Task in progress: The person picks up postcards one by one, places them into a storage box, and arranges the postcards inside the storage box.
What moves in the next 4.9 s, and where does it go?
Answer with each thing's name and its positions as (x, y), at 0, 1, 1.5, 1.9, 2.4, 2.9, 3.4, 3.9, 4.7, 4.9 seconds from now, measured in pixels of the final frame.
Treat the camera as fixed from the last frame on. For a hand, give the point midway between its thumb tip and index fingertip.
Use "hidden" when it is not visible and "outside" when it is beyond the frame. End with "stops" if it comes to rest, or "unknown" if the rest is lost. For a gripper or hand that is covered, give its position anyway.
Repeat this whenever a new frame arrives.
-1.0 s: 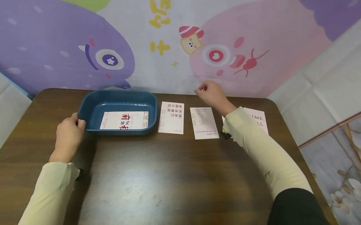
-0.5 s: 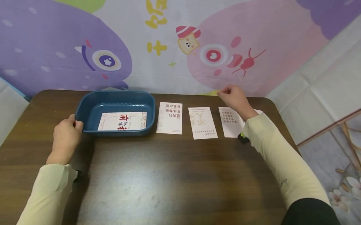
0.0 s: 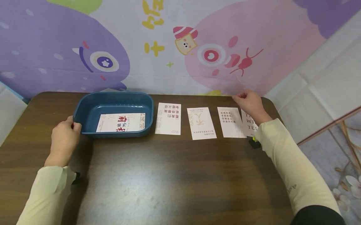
"TIME WILL TELL" postcard: (251, 123) (251, 123) (255, 122) (255, 122) (255, 121) (255, 117) (255, 111) (248, 110) (229, 107) (225, 106)
right hand: (232, 99) (254, 115) (253, 123) (254, 123) (257, 121) unknown

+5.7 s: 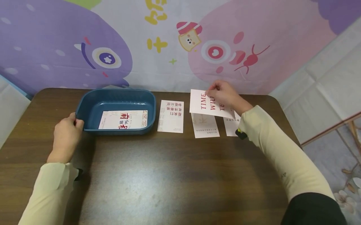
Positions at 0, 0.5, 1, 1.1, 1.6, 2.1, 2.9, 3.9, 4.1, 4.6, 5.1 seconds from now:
"TIME WILL TELL" postcard: (212, 104) (203, 103) (193, 102) (191, 102) (181, 101) (171, 101) (156, 103) (138, 105) (135, 106) (127, 108) (120, 110)
right hand: (205, 93) (195, 93) (186, 91) (184, 91) (174, 91) (165, 91) (150, 92) (134, 94) (131, 95) (123, 97) (117, 98)

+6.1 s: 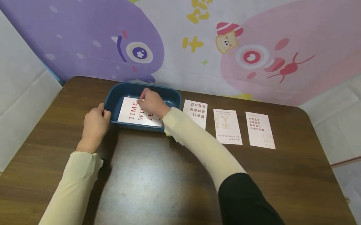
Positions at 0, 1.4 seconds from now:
right hand: (141, 100) (142, 108)

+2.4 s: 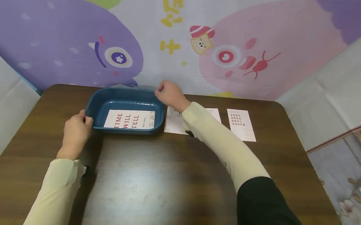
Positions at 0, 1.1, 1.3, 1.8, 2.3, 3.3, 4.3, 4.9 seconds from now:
postcard with four lines of red Chinese text: (241, 125) (241, 125) (241, 125) (241, 125) (244, 125) (243, 126) (245, 118) (236, 113)

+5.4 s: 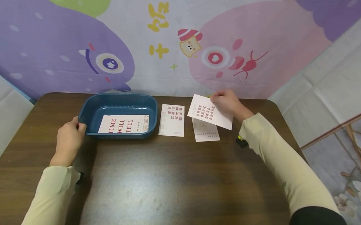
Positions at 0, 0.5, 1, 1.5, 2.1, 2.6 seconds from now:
postcard with four lines of red Chinese text: (210, 112) (205, 111) (198, 110) (187, 108) (176, 106) (165, 106)
right hand: (209, 100) (201, 99) (194, 98) (183, 96) (172, 95) (163, 93)

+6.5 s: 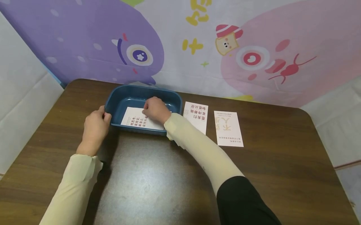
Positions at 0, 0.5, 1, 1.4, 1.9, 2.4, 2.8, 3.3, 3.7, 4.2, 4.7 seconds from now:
postcard with large gold characters: (228, 129) (228, 129) (228, 129) (228, 129) (228, 129) (228, 129) (235, 131) (235, 131) (238, 129) (244, 126) (243, 120)
right hand: (145, 111) (147, 108) (170, 100) (199, 101) (224, 108) (232, 118) (232, 126) (233, 125) (237, 122) (242, 113) (232, 104)

